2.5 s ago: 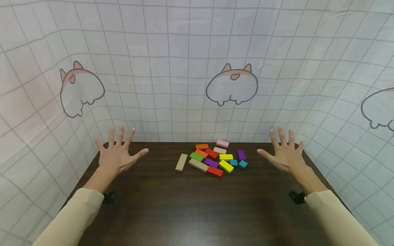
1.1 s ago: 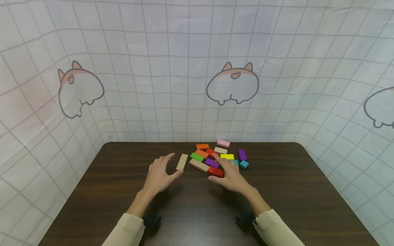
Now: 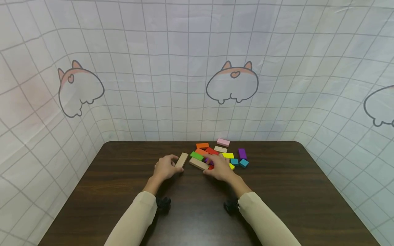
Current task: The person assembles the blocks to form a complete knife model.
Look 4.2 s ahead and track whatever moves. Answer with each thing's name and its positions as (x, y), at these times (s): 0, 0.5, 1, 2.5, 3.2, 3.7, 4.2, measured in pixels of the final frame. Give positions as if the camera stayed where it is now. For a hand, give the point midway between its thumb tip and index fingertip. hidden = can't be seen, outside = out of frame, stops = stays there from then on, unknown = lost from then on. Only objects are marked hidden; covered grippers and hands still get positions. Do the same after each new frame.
long plain wooden block: (182, 161) (180, 163) (175, 167) (177, 180) stops
long plain wooden block: (199, 164) (198, 165) (197, 167) (205, 181) (202, 179) stops
left hand: (182, 162) (179, 163) (172, 166) (172, 177) stops
right hand: (201, 161) (201, 162) (201, 165) (209, 179) (206, 178) (206, 178) (209, 178)

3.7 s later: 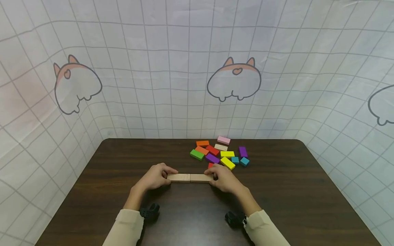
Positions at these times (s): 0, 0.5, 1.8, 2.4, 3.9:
red block: (212, 166) (212, 166) (212, 166) (212, 166) (226, 176)
right hand: (206, 176) (209, 177) (207, 175) (225, 162) (228, 175)

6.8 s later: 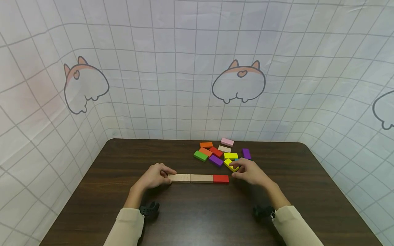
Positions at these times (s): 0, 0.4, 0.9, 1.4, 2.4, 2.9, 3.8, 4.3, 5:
yellow block: (231, 165) (231, 165) (231, 165) (232, 166) (240, 177) (237, 179) stops
right hand: (229, 169) (235, 162) (231, 163) (233, 164) (241, 174) (239, 175) (237, 176) (237, 177) (240, 165)

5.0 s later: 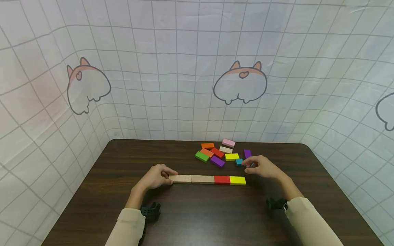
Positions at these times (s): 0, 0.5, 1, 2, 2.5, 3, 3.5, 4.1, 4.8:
purple block: (247, 154) (247, 154) (248, 155) (250, 158) (252, 157) (256, 158) (259, 165) (257, 177) (255, 180)
right hand: (241, 166) (249, 152) (247, 152) (249, 157) (252, 156) (256, 157) (259, 165) (257, 175) (255, 178)

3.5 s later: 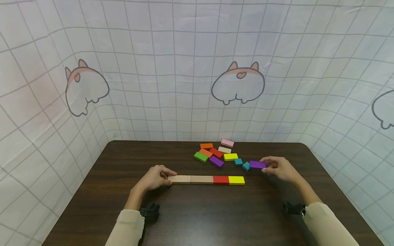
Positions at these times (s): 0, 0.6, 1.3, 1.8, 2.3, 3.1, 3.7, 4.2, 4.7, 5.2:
purple block: (257, 165) (256, 177) (254, 180) stops
right hand: (258, 164) (256, 175) (254, 178) (252, 178) (251, 178) (244, 165) (220, 160) (217, 160) (217, 161) (218, 166)

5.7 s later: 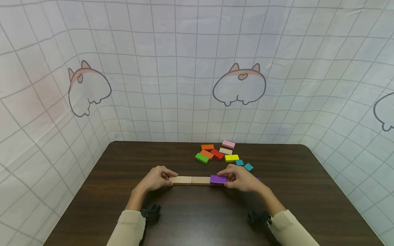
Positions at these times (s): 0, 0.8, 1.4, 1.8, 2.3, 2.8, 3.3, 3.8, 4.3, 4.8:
purple block: (219, 180) (212, 190) (209, 191) (209, 191) (208, 190) stops
right hand: (219, 178) (214, 188) (211, 188) (211, 189) (210, 187) (209, 185) (209, 185) (211, 185) (226, 168) (237, 153)

